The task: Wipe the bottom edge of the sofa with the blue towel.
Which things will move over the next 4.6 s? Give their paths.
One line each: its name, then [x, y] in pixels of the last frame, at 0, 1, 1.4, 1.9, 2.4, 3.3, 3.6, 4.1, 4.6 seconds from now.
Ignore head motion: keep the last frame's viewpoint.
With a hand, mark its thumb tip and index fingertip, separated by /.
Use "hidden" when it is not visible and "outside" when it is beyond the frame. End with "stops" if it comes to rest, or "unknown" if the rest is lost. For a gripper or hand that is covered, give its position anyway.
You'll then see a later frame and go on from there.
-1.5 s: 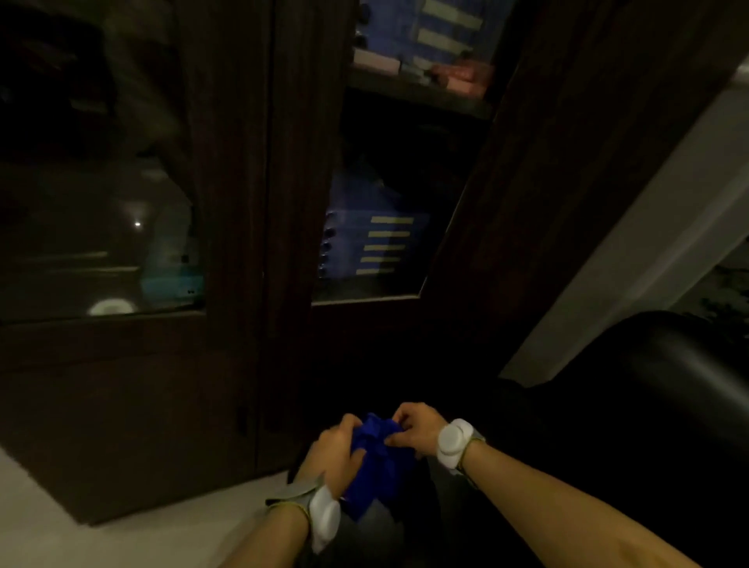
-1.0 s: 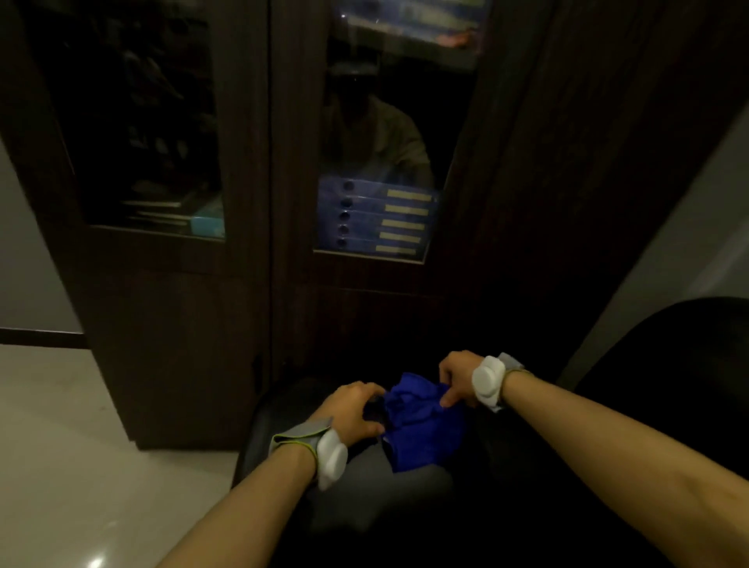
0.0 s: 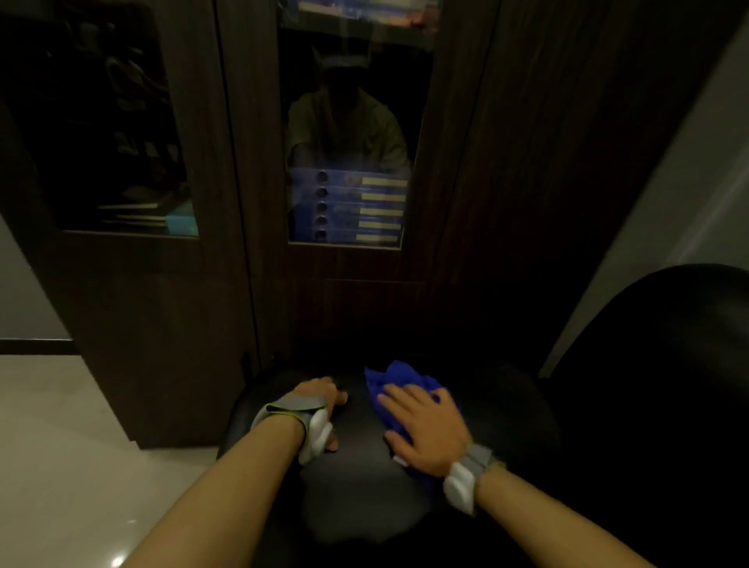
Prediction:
blue towel: [405, 398] [378, 402] [485, 382] [523, 387] [514, 376] [370, 396] [422, 380] [365, 377] [277, 434]
left hand: [324, 445]/[341, 390] [338, 435]/[345, 389] [335, 439]/[344, 389] [335, 426]/[348, 391] [340, 423]/[349, 392] [333, 440]/[346, 396] [279, 423]/[260, 386] [257, 470]/[234, 386] [189, 429]/[208, 413]
right hand: [388, 439]/[386, 403] [344, 416]/[349, 378] [454, 378]/[468, 359] [499, 383]/[512, 364] [486, 372]/[501, 354] [355, 409]/[343, 378] [395, 374]/[401, 354] [341, 374]/[344, 355] [262, 476]/[250, 439]

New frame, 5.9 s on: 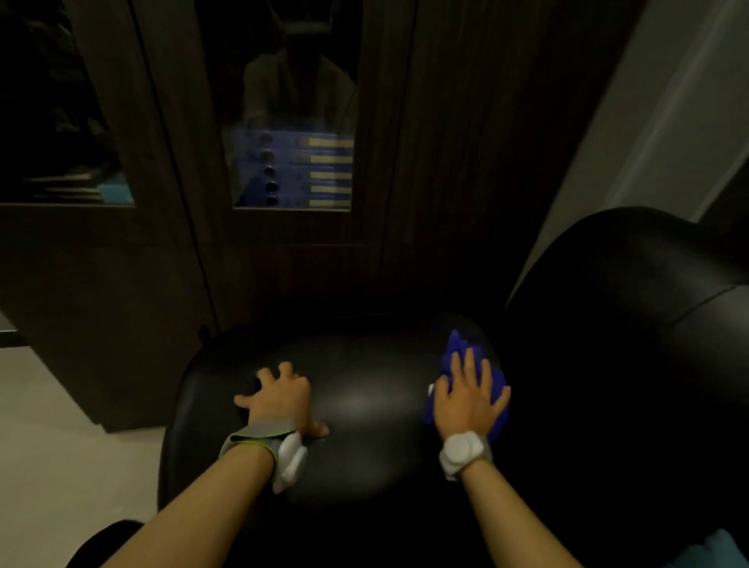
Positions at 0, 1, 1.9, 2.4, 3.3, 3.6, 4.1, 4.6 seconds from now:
blue towel: [466, 381] [476, 428] [258, 410] [245, 473] [269, 491] [405, 444] [475, 435] [506, 466]
left hand: [328, 427]/[303, 381] [247, 422]/[231, 378] [126, 497]/[163, 459] [98, 507]/[128, 456] [177, 480]/[211, 433] [209, 465]/[217, 438] [308, 467]/[325, 421] [318, 473]/[328, 425]
right hand: [443, 379]/[454, 354] [451, 432]/[465, 406] [244, 437]/[231, 401] [243, 514]/[210, 473] [246, 554]/[223, 493] [390, 462]/[396, 421] [462, 446]/[473, 416] [498, 467]/[517, 450]

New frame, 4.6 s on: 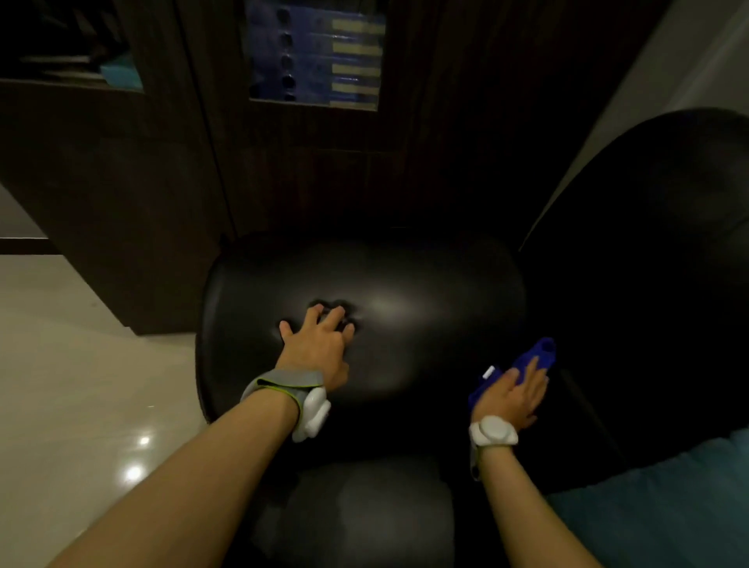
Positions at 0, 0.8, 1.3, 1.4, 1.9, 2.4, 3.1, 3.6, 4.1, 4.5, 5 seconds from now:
blue towel: [518, 370] [390, 419] [306, 325] [238, 367] [273, 351] [375, 364] [445, 340] [317, 365] [359, 303] [363, 322] [418, 290]
left hand: [342, 364]/[350, 324] [230, 368]/[230, 319] [169, 377]/[192, 329] [145, 381]/[165, 331] [135, 399]/[151, 350] [210, 386]/[214, 328] [234, 378]/[263, 337] [229, 384]/[262, 341] [229, 387]/[259, 335] [228, 375]/[261, 337] [295, 270]/[312, 256]
right hand: [512, 370]/[531, 357] [367, 406]/[400, 388] [275, 341]/[283, 304] [212, 417]/[198, 374] [246, 379]/[237, 337] [367, 393]/[345, 364] [430, 352]/[432, 318] [306, 399]/[284, 359] [336, 312]/[341, 281] [352, 348]/[341, 314] [399, 295]/[410, 270]

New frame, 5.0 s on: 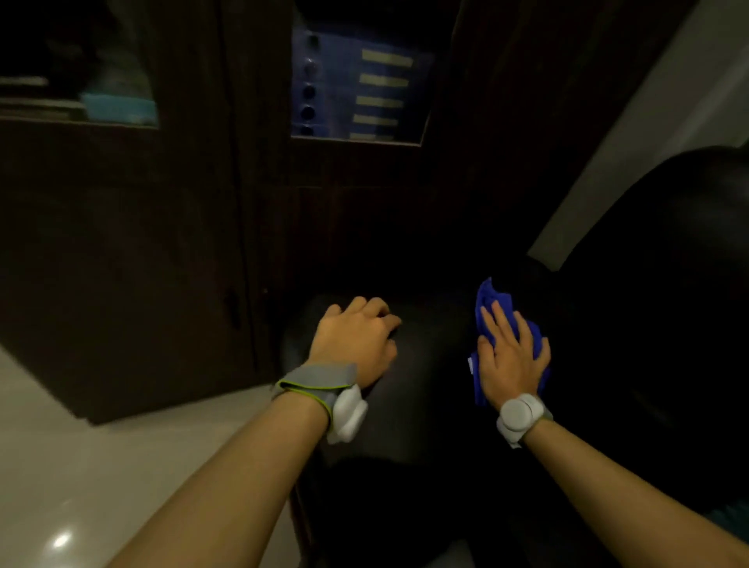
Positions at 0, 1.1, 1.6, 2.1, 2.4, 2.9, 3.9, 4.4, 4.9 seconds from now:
blue towel: [503, 334] outside outside outside outside outside outside outside outside
left hand: [393, 336]/[399, 314] [352, 500]/[379, 449] [326, 560]/[362, 527] [289, 541]/[344, 531] [288, 546]/[344, 528] [289, 549]/[344, 529] outside/[349, 532] outside outside
right hand: [484, 340]/[488, 312] outside outside outside outside outside outside outside outside

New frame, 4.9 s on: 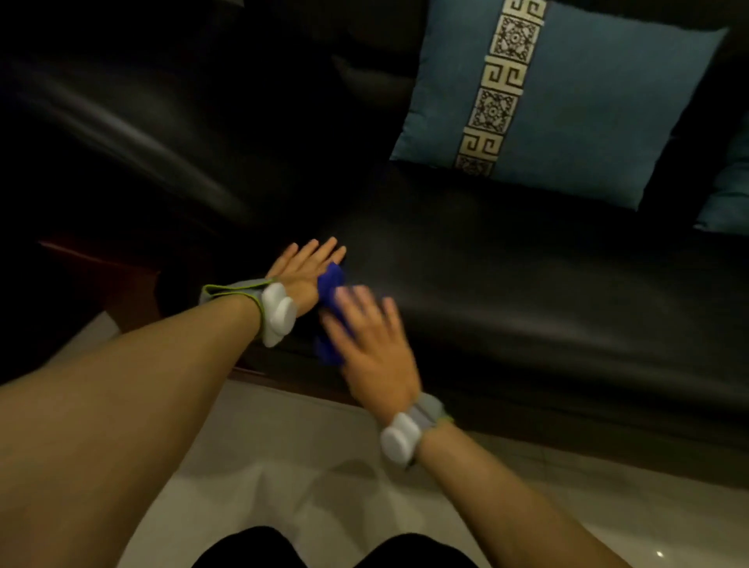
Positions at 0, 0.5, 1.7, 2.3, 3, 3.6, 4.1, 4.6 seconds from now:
blue towel: [332, 310] [422, 345] [285, 406] [372, 366] [459, 315] [428, 361] [396, 367] [446, 418]
left hand: [329, 273]/[339, 241] [321, 264]/[335, 240] [321, 269]/[338, 243] [315, 263]/[335, 234] [406, 280]/[396, 247] stops
right hand: [351, 346]/[332, 302] [418, 377]/[415, 341] [312, 395]/[293, 388] [402, 368]/[389, 346] [456, 350]/[462, 305] [423, 391]/[419, 350] [398, 400]/[381, 365] [414, 410]/[418, 405]

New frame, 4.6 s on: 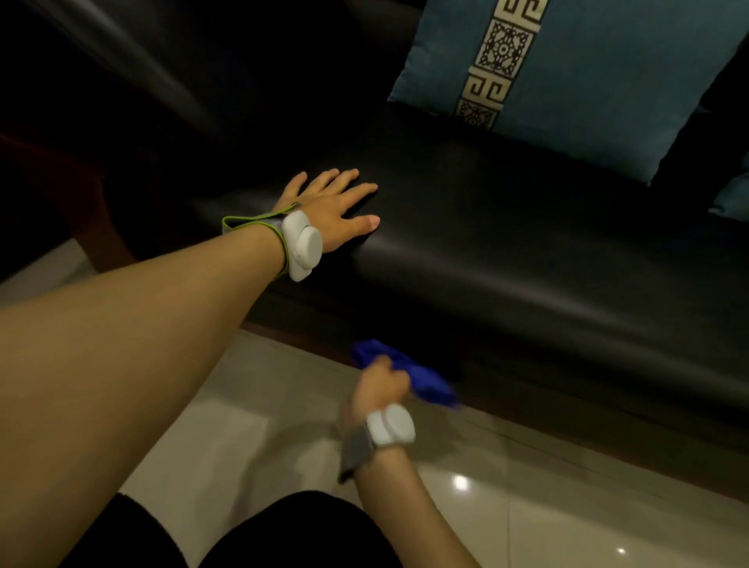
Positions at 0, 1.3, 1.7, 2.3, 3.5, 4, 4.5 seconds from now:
blue towel: [407, 372] hidden [532, 360] [485, 273] [582, 333] [602, 277] [605, 308]
left hand: [374, 218]/[371, 181] [376, 215]/[374, 177] [375, 215]/[375, 177] [375, 215]/[373, 178] [514, 254]/[530, 225] [520, 248]/[535, 221] [503, 242]/[513, 214]

